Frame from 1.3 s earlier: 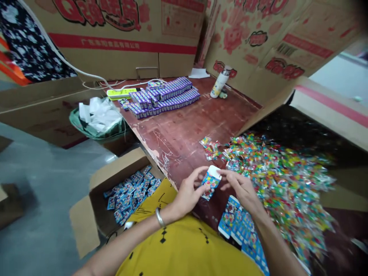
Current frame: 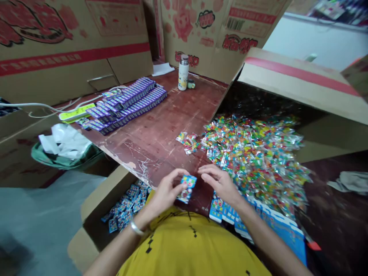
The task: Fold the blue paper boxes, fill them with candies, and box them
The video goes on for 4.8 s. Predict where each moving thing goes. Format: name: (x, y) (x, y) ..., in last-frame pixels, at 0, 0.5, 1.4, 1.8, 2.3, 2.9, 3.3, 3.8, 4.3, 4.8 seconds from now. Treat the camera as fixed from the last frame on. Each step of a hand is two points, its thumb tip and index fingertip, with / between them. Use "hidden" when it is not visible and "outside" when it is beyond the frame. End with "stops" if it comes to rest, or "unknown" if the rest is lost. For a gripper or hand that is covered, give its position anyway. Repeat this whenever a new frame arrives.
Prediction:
small blue printed paper box: (217, 207) (215, 198) (206, 180) (199, 185) (199, 178) (194, 188) (193, 189) (183, 185) (160, 173) (186, 174)
small bunch of clear candy packets: (187, 142) (187, 142) (187, 142) (187, 142) (187, 142) (187, 142) (187, 142) (186, 142) (196, 164) (196, 165)
left hand: (185, 184)/(188, 177) (165, 188)/(170, 179) (212, 185)/(212, 169) (203, 184)/(209, 183) (198, 178)/(195, 164) (197, 185)/(193, 171) (195, 186)/(195, 169) (180, 178)/(174, 173) (165, 178)/(165, 166) (186, 179)/(189, 171)
right hand: (206, 174)/(202, 172) (217, 200)/(217, 183) (218, 171)/(211, 163) (204, 187)/(206, 184) (203, 174)/(205, 165) (198, 175)/(201, 175) (198, 172)/(201, 177) (188, 149)/(186, 139) (191, 159)/(188, 158) (192, 164)/(194, 162)

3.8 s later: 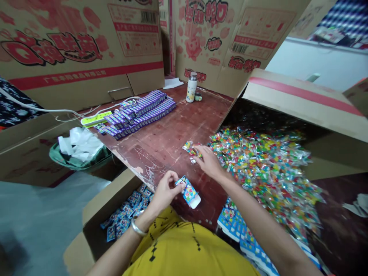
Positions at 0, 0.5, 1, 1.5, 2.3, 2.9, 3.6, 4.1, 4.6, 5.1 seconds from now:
small blue printed paper box: (189, 192) (168, 178) (192, 182) (195, 181) (200, 190) (183, 194) hidden hidden hidden hidden
small blue printed paper box: hidden hidden hidden hidden hidden hidden (228, 212) (233, 213) (207, 189) (211, 184)
small bunch of clear candy packets: (191, 151) (201, 173) (200, 174) hidden hidden hidden hidden hidden hidden hidden
left hand: (186, 185)/(180, 180) (171, 184)/(172, 173) (191, 187)/(194, 179) (196, 184)/(194, 169) (201, 191)/(197, 175) (182, 193)/(185, 185) (188, 202)/(191, 197) (236, 220)/(227, 202) (208, 197)/(204, 195) (216, 197)/(213, 176)
right hand: (194, 157)/(193, 148) (196, 167)/(193, 166) (198, 172)/(199, 170) (205, 176)/(202, 169) (203, 179)/(205, 179) (221, 188)/(218, 180) (237, 205)/(231, 195) (241, 204)/(243, 202) (235, 191)/(234, 188) (215, 183)/(214, 177)

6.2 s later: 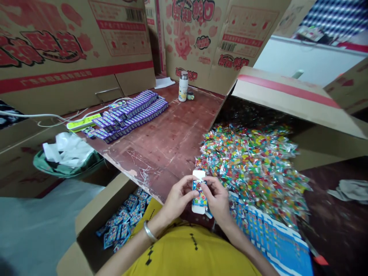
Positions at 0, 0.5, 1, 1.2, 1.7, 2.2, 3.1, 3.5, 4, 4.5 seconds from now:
small blue printed paper box: (199, 193) (196, 199) (197, 200) (194, 195) (187, 176) (201, 189) (203, 193) (200, 192) (198, 195) hidden
clear packet of colorful candies: hidden hidden hidden hidden (225, 184) (216, 186) hidden hidden hidden hidden
left hand: (200, 194)/(200, 181) (197, 193)/(192, 180) (198, 195)/(199, 181) (193, 188)/(193, 180) (188, 184)/(184, 173) (195, 197)/(200, 187) (205, 196)/(202, 184) (200, 195)/(195, 181) (199, 196)/(200, 181) (150, 201)/(155, 188)
right hand: (203, 185)/(203, 182) (199, 185)/(202, 187) (201, 181)/(202, 188) (216, 180)/(210, 177) (225, 186)/(225, 185) (221, 185)/(218, 190) (207, 184)/(207, 182) (201, 182)/(205, 182) (204, 182)/(203, 188) (225, 198)/(228, 189)

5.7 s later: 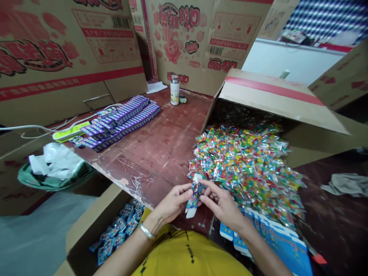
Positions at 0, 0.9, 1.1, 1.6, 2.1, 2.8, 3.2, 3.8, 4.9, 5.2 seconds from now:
small blue printed paper box: (194, 196) (195, 198) (194, 201) (189, 203) (186, 206) (165, 183) (179, 191) (190, 191) (189, 203) (187, 203)
left hand: (195, 193)/(203, 188) (196, 195)/(196, 185) (195, 197)/(193, 186) (191, 199)/(189, 185) (187, 198)/(188, 190) (168, 193)/(166, 183) (181, 198)/(181, 191) (193, 197)/(193, 186) (195, 201)/(190, 186) (192, 203)/(188, 185)
right hand: (204, 196)/(200, 183) (201, 189)/(201, 187) (200, 188)/(201, 190) (194, 188)/(197, 188) (204, 190)/(198, 191) unknown

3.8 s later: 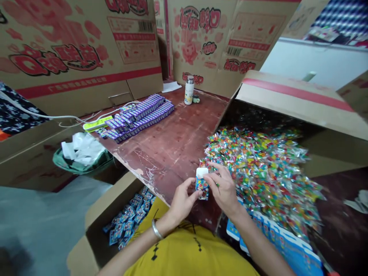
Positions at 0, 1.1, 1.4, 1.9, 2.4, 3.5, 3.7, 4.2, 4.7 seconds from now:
small blue printed paper box: (202, 185) (203, 196) (201, 195) (203, 198) hidden hidden hidden hidden hidden
small blue printed paper box: hidden hidden hidden (233, 220) (233, 220) (221, 194) (208, 193) (203, 187) (205, 193)
left hand: (203, 191)/(203, 181) (205, 196)/(200, 181) (202, 197)/(199, 181) (205, 197)/(207, 183) (153, 198)/(158, 191) (222, 211)/(221, 185) (215, 199)/(218, 187) (207, 188)/(210, 190) (206, 194)/(204, 180)
right hand: (209, 176)/(205, 177) (206, 185)/(211, 178) (204, 186)/(206, 182) (209, 183)/(210, 189) (238, 212)/(238, 199) (228, 182)/(229, 187) (221, 191)/(216, 178) (215, 190)/(218, 183) (211, 186)/(210, 181)

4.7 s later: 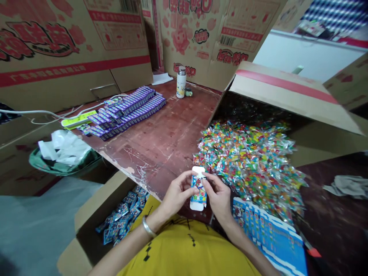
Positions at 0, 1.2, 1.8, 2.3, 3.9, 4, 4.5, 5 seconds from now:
small blue printed paper box: (198, 189) (194, 198) (176, 178) (190, 183) (191, 194) (192, 193) (192, 196) hidden
left hand: (200, 190)/(198, 176) (195, 193)/(198, 180) (172, 178)/(170, 168) (189, 192)/(190, 183) (195, 198)/(188, 177) (192, 197)/(189, 178) (195, 193)/(196, 182) (139, 198)/(147, 186)
right hand: (204, 182)/(203, 176) (200, 181)/(200, 188) (215, 182)/(215, 174) (214, 177)/(217, 178) (193, 182)/(197, 179) (193, 182)/(197, 179) (201, 181)/(198, 186) (263, 240)/(277, 225)

